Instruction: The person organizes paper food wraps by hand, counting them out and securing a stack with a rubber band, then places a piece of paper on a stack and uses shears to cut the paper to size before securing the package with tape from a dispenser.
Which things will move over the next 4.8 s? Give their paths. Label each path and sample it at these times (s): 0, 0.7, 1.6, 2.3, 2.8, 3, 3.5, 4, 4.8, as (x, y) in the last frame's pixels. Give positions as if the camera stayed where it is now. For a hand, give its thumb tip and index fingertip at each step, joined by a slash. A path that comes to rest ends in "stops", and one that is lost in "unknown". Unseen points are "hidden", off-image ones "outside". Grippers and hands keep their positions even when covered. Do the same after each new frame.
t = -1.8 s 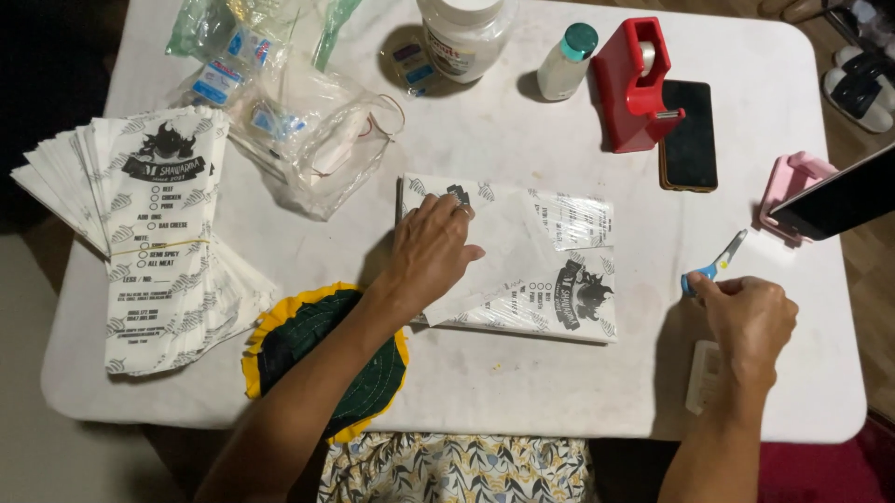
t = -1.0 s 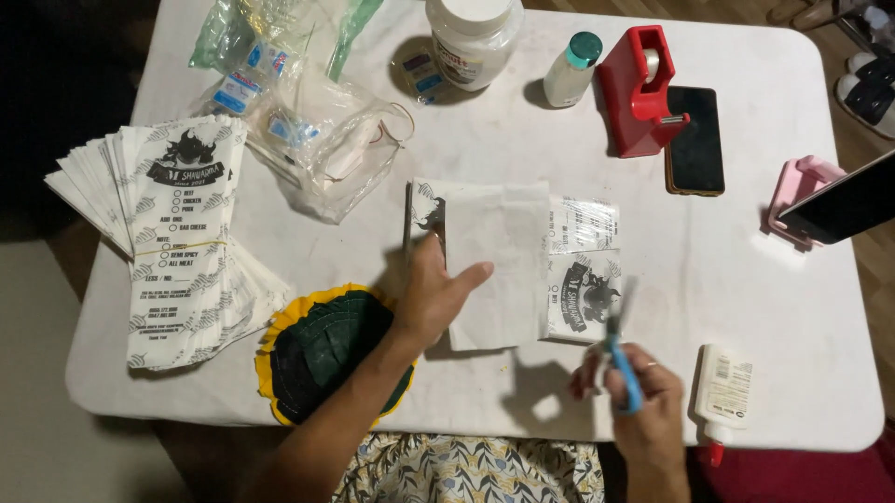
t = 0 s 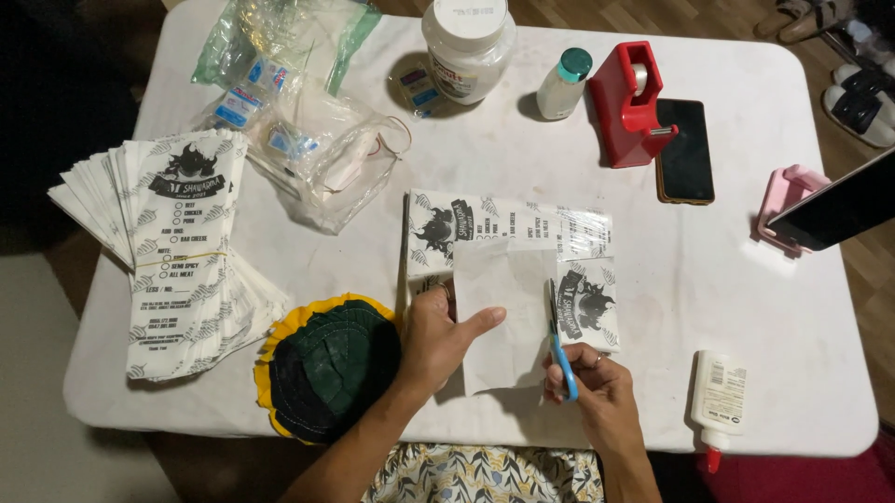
blue-handled scissors: (558, 347) (554, 345) (568, 360) (552, 362) (551, 362) (553, 367) (613, 307) (502, 206) (360, 104)
plain white paper sheet: (505, 313) (502, 319) (476, 296) (475, 299) (475, 299) (475, 296) (515, 225) (444, 201) (285, 132)
clear plastic bag of white sheets: (326, 154) (326, 154) (326, 154) (326, 154) (326, 154) (326, 154) (326, 154) (308, 131) (292, 125)
left hand: (502, 312)/(487, 305) (501, 314)/(474, 328) (480, 290)/(476, 263) (478, 294)/(474, 262) (480, 293)/(473, 262) (480, 289)/(478, 250) (481, 243)/(481, 234) (346, 169)/(338, 159) (338, 182)/(345, 118)
right hand: (551, 369)/(549, 369) (547, 367)/(549, 375) (569, 386)/(569, 392) (558, 390)/(556, 391) (555, 390)/(554, 391) (556, 393)/(557, 395) (596, 335)/(598, 321) (479, 231)/(498, 211) (372, 136)/(381, 128)

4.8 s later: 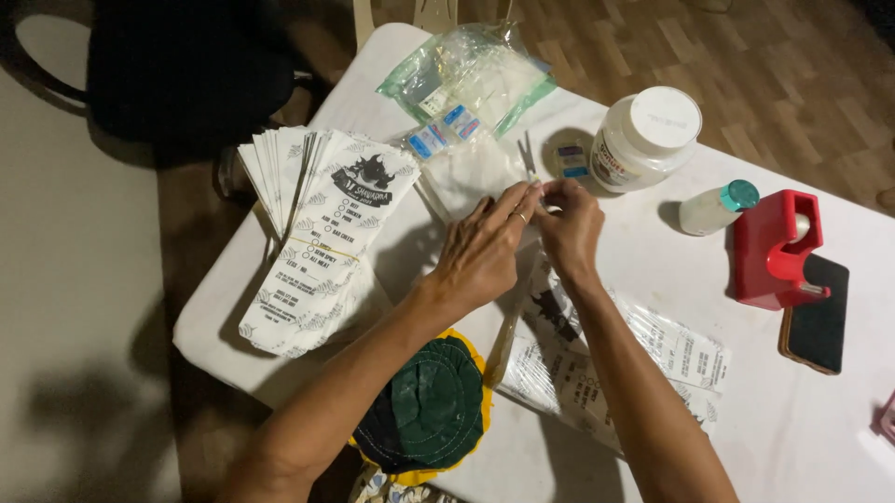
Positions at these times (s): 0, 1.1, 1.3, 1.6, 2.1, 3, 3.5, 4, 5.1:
blue-handled scissors: (530, 168) hidden hidden hidden hidden hidden hidden hidden (444, 218)
clear plastic bag of white sheets: (468, 168) (504, 145) (513, 171) (497, 139) (466, 218) (428, 220) (450, 253) stops
small blue packet: (572, 161) (570, 161) (592, 150) (542, 164) (470, 185) stops
red rubber band: (535, 198) (535, 198) (535, 198) (535, 198) (535, 198) (535, 200) (423, 264) hidden hidden
left hand: (502, 237)/(536, 186) (476, 146)/(509, 51) (481, 181)/(528, 97) (506, 188)/(571, 116) (427, 239)/(448, 189) (455, 257)/(449, 233) (390, 271)/(396, 258) (312, 285)/(316, 267) (424, 275)/(455, 272)
right hand: (530, 199)/(540, 194) (576, 183)/(574, 176) (612, 167)/(610, 161) (530, 201)/(520, 201) (576, 198)/(576, 179) (553, 194)/(549, 205) (428, 255)/(426, 234) (409, 293)/(388, 266) (448, 355)/(446, 364)

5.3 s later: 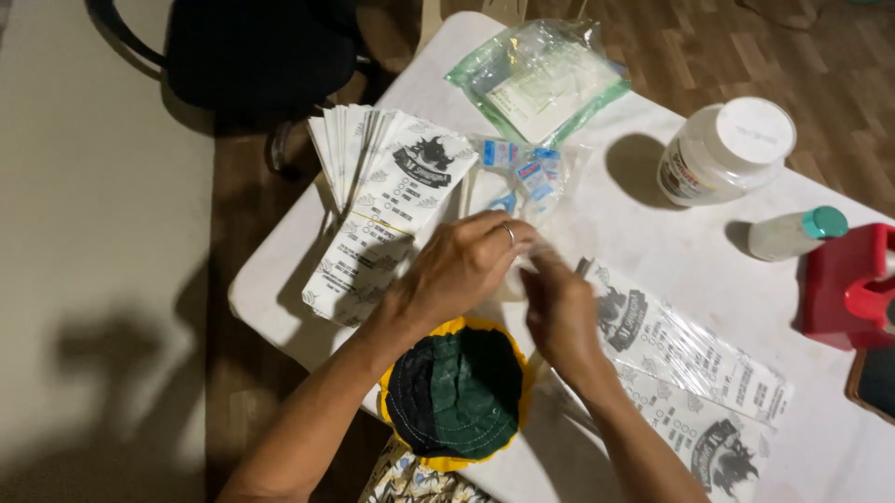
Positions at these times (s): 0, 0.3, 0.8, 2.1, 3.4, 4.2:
clear plastic bag of white sheets: (510, 210) (517, 239) stops
left hand: (524, 241)/(532, 241) (527, 287)/(515, 284) (684, 396)/(704, 340) (658, 409)/(679, 341) (660, 413)/(671, 343) (704, 390)/(692, 370)
right hand: (525, 279)/(525, 249) (550, 329)/(535, 299) (717, 427)/(745, 377) outside/(676, 485) (704, 374)/(702, 349) outside

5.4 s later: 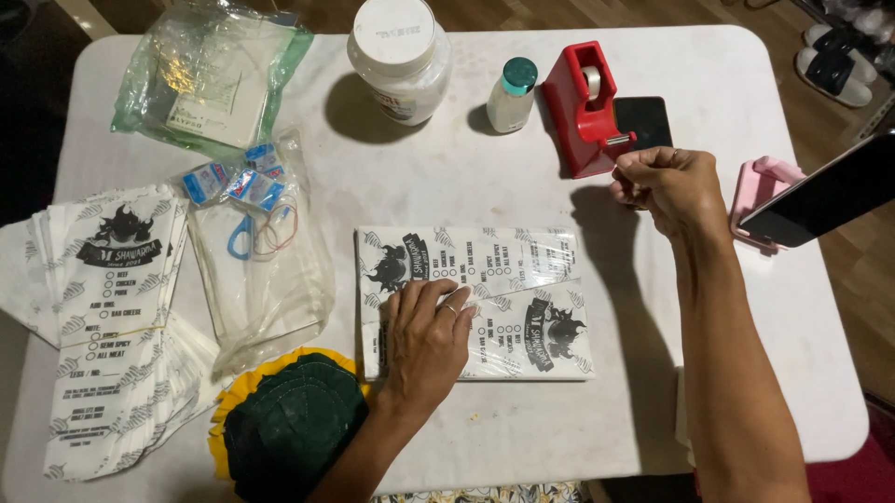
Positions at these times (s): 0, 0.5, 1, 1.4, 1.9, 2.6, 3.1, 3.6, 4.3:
strip of clear tape: (617, 168) (636, 175) (495, 282) (480, 289) (468, 299) (479, 292) (470, 293) (459, 293) (425, 296)
left hand: (475, 304)/(465, 291) (465, 303)/(467, 289) (470, 314)/(464, 303) (462, 312)/(465, 306) (448, 314)/(453, 306) (466, 331)/(457, 312) (467, 324)/(455, 301) (441, 320)/(445, 304) (420, 325)/(420, 312)
right hand: (618, 164)/(619, 167) (644, 168)/(648, 166) (528, 279)/(506, 273) (502, 290)/(494, 287) (486, 290)/(474, 283) (500, 282)/(496, 272) (494, 283)/(488, 270) (492, 297)/(474, 292) (433, 315)/(449, 316)

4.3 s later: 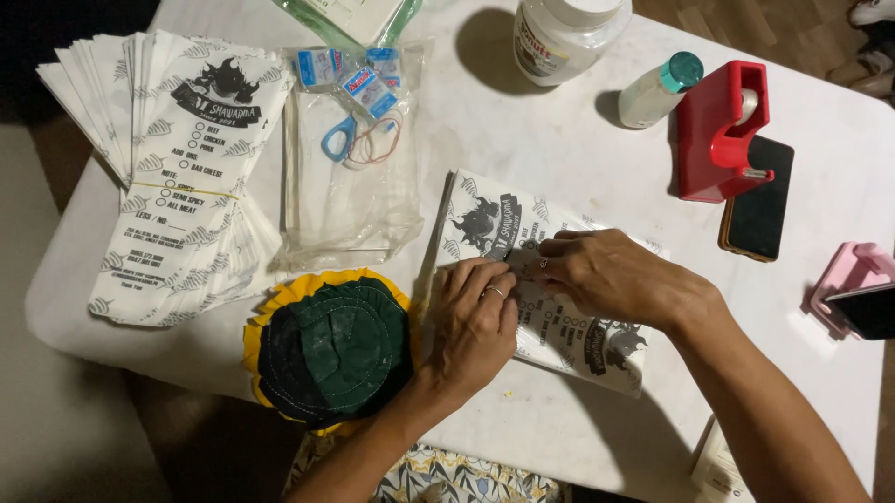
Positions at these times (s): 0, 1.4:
left hand: (509, 290)/(515, 277) (542, 296)/(512, 266)
right hand: (535, 285)/(544, 291) (565, 271)/(570, 252)

